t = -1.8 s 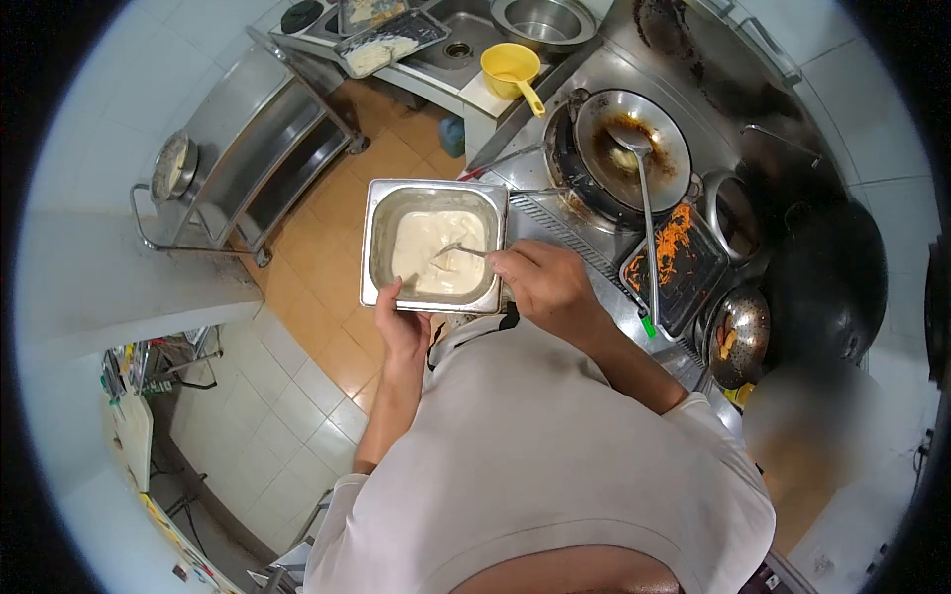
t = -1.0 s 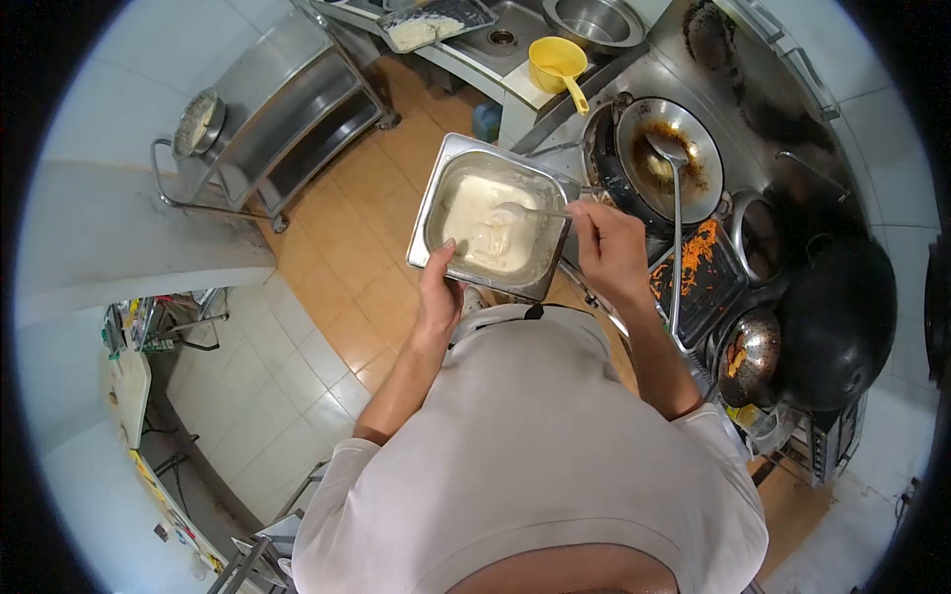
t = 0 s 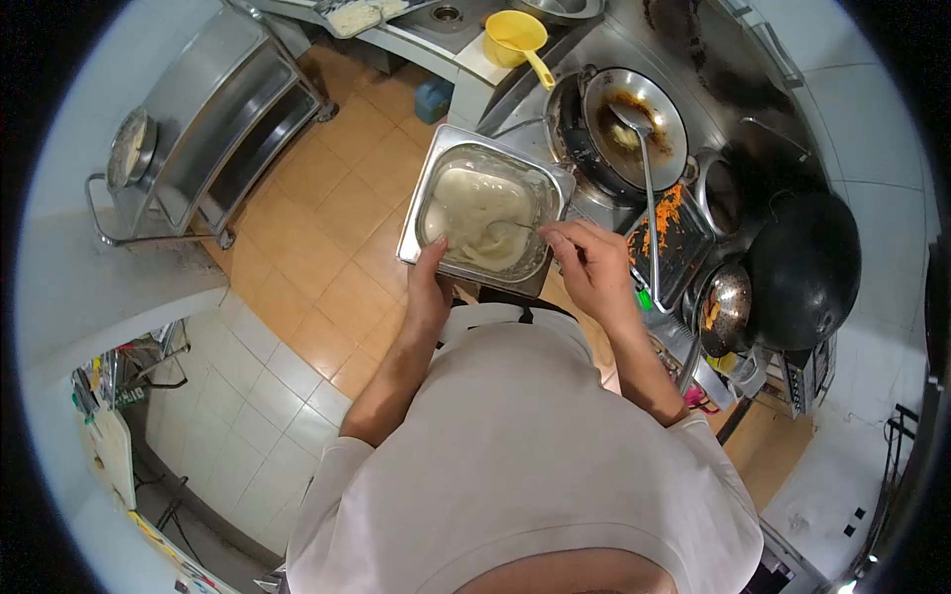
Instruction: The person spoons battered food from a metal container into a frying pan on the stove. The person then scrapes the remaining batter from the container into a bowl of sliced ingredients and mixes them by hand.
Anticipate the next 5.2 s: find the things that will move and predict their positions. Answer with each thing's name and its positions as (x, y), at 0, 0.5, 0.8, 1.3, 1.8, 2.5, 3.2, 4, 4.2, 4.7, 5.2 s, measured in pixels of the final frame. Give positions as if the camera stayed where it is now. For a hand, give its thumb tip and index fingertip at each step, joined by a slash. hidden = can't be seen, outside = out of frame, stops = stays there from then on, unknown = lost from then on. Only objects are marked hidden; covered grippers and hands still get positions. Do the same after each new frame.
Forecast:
square stainless steel container: (486, 212) (381, 222) (276, 195) (138, 145) (73, 157) (84, 137) (88, 140) (85, 138) stops
metal spoon: (523, 227) (412, 213) (270, 161) (109, 137) (91, 134) hidden hidden hidden (107, 126) (101, 125) (94, 120)
left hand: (439, 240)/(448, 222) (341, 262)/(358, 238) (251, 243)/(261, 225) (123, 185)/(128, 176) (68, 175)/(61, 171) (87, 155)/(76, 145) (92, 154)/(81, 147) (85, 153)/(76, 144) (84, 151)/(75, 143) (80, 150)/(71, 144) (74, 148)/(67, 144)
right hand: (555, 237)/(550, 229) (437, 213)/(430, 202) (290, 161)/(274, 152) (129, 124)/(118, 125) (97, 128)/(97, 123) (105, 117)/(106, 111) (117, 122)/(116, 117) (114, 115)/(113, 108) (114, 129)/(112, 121) (111, 126)/(106, 121) (101, 128)/(99, 114)

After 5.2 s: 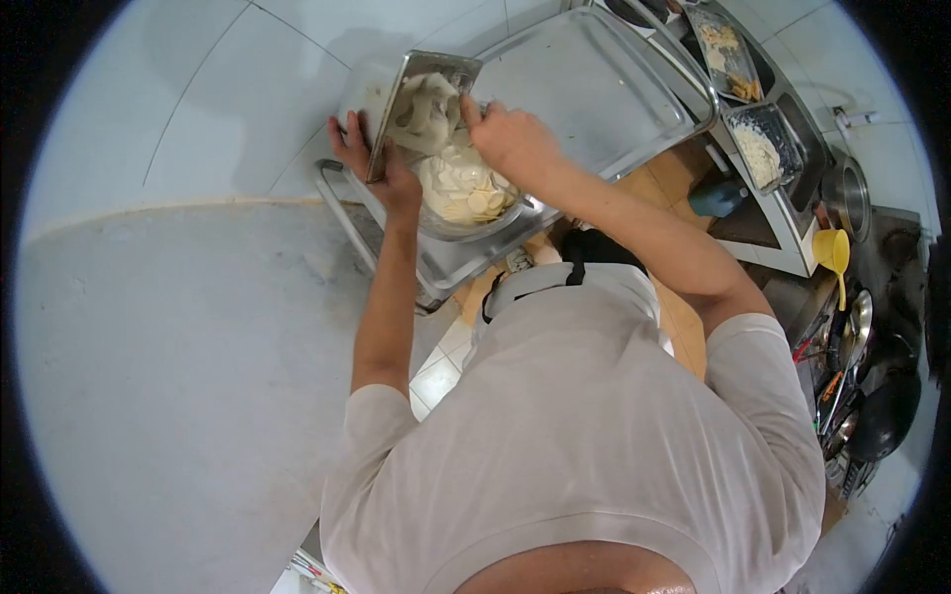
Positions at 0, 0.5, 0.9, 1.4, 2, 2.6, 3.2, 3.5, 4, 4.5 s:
square stainless steel container: (412, 108) (397, 104) (388, 94) (389, 84) (397, 88) (388, 108) (401, 113) (396, 118) (407, 119) (414, 112)
metal spoon: (453, 98) (422, 85) (413, 92) (389, 59) (386, 109) (422, 102) hidden hidden hidden (444, 122)
left hand: (391, 136)/(354, 112) (368, 135)/(330, 112) (357, 130)/(319, 111) (343, 119)/(340, 110) (349, 121)/(335, 105) (374, 147)/(341, 110) (395, 162)/(362, 124) (399, 167)/(361, 130) (400, 162)/(358, 132) (404, 147)/(356, 129)
right hand: (486, 132)/(471, 93) (465, 104)/(445, 65) (444, 120)/(432, 92) (418, 71)/(419, 55) (433, 130)/(406, 111) (473, 111)/(442, 98) (493, 121)/(474, 105) (504, 125)/(485, 98) (496, 138)/(460, 123) (485, 138)/(458, 120)

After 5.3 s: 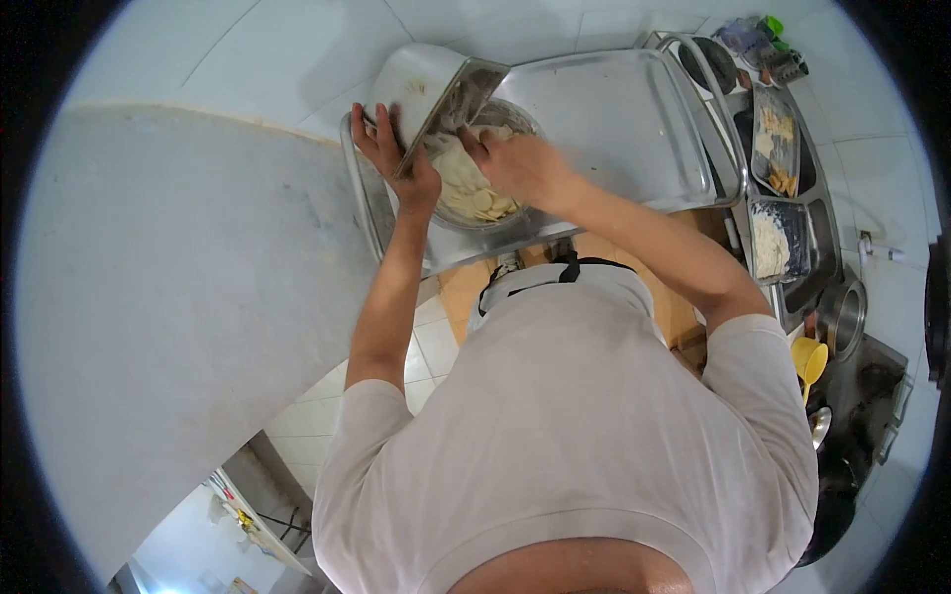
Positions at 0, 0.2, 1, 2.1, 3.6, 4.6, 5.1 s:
metal spoon: (453, 129) (461, 129) (486, 144) (463, 103) (452, 112) (455, 117) (445, 113)
left hand: (415, 132)/(378, 103) (407, 140)/(381, 104) (413, 137)/(379, 109) (407, 144)/(372, 113) (400, 143)/(361, 120) (389, 128)/(371, 119) (396, 128)/(392, 115)
right hand: (496, 161)/(466, 127) (502, 168)/(478, 130) (520, 160)/(505, 144) (500, 129)/(483, 104) (481, 129)/(468, 105) (475, 127)/(470, 112) (475, 127)/(468, 113)

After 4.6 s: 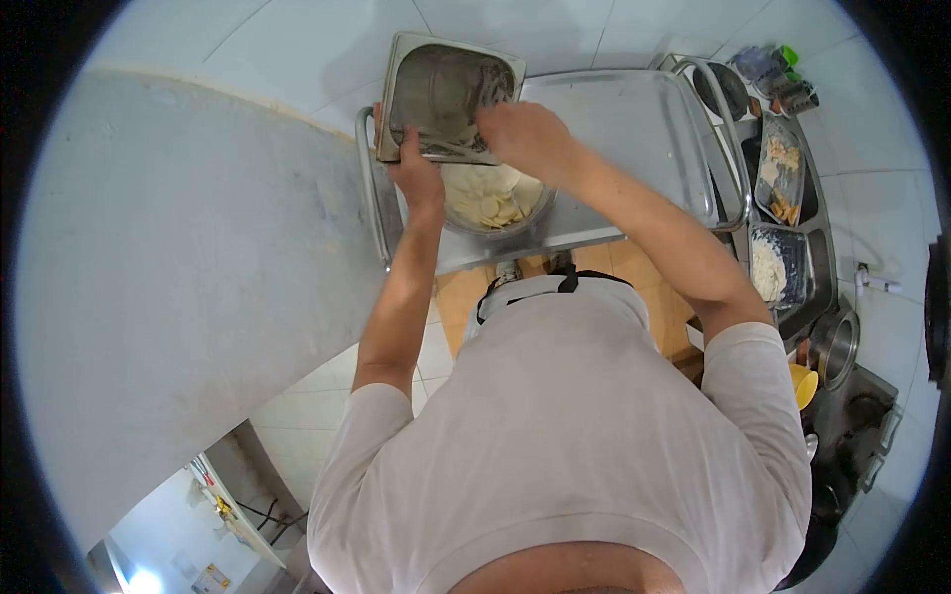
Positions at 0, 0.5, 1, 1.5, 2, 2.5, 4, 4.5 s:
square stainless steel container: (450, 101) (461, 106) (475, 112) (458, 109) (450, 105) (445, 106) (435, 100) (430, 87)
metal spoon: (474, 122) (465, 116) (470, 108) (475, 99) (462, 123) (470, 97) (466, 118) (443, 96)
left hand: (407, 126)/(390, 115) (414, 127)/(410, 114) (414, 121)/(425, 113) (401, 119)/(402, 105) (397, 115)/(392, 92) (395, 117)/(387, 98) (392, 126)/(371, 94) (385, 118)/(360, 86)
right hand: (493, 133)/(489, 118) (493, 133)/(488, 119) (474, 124)/(476, 115) (497, 112)/(488, 97) (499, 129)/(478, 109) (489, 103)/(473, 70) (496, 131)/(483, 110) (492, 117)/(468, 90)

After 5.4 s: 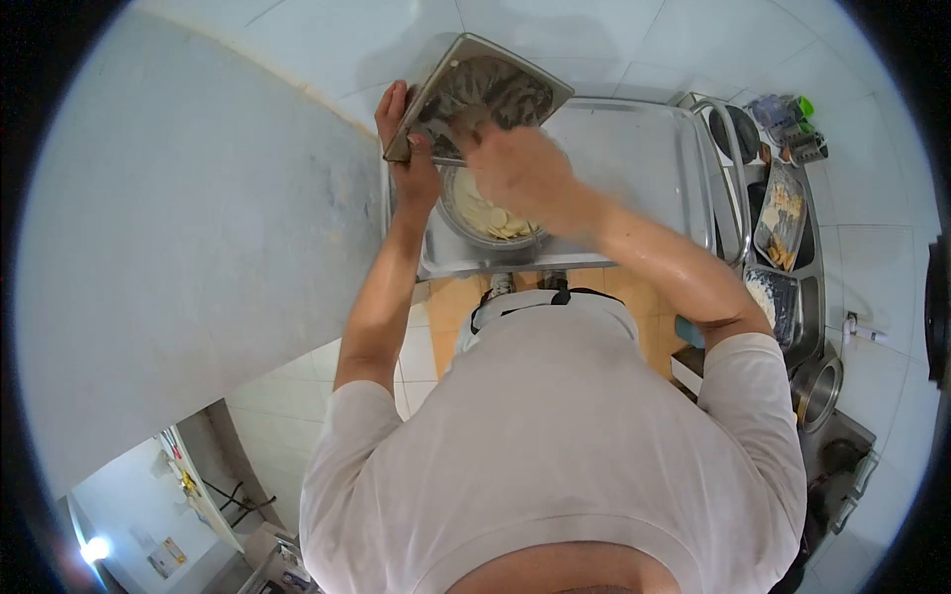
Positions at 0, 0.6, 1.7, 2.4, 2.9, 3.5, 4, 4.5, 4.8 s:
square stainless steel container: (475, 99) (458, 101) (453, 100) (471, 106) (471, 108) (472, 102) (484, 97) (479, 110) (470, 115)
metal spoon: (464, 126) (465, 126) (472, 141) (473, 137) (471, 135) (491, 110) (499, 109) (505, 129) (493, 132)
left hand: (417, 129)/(401, 84) (375, 142)/(380, 123) (390, 142)/(382, 97) (399, 145)/(400, 97) (403, 144)/(396, 101) (433, 126)/(405, 82) (447, 126)/(422, 80) (453, 140)/(428, 96) (449, 151)/(419, 105)
right hand: (488, 160)/(463, 126) (491, 172)/(469, 131) (527, 194)/(491, 148) (493, 178)/(486, 166) (499, 175)/(477, 138) (531, 126)/(521, 110) (527, 127)/(528, 121) (533, 149)/(534, 145) (536, 161)/(511, 137)

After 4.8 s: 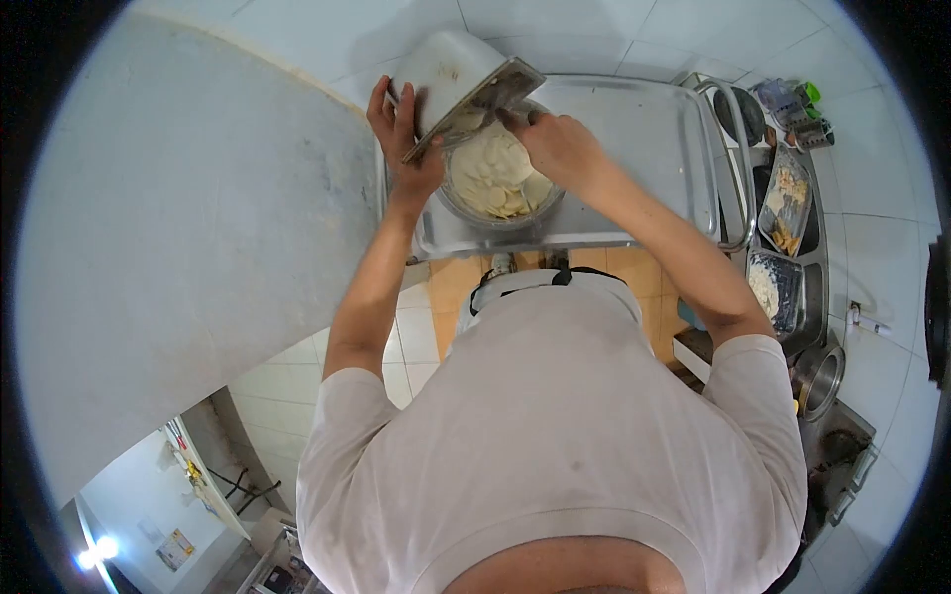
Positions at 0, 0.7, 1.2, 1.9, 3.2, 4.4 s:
square stainless steel container: (464, 92) (470, 111) (467, 112) (467, 92) stops
metal spoon: (489, 110) (501, 131) (507, 145) (475, 121) (501, 89) (460, 71)
left hand: (442, 129)/(410, 84) (458, 151)/(432, 105) (456, 148)/(422, 106) (436, 126)/(396, 84) (442, 102)/(412, 67) (426, 88)/(403, 72)
right hand: (534, 138)/(508, 114) (538, 165)/(513, 142) (546, 167)/(523, 150) (499, 152)/(477, 127) (519, 112)/(503, 82) (475, 109)/(483, 106)

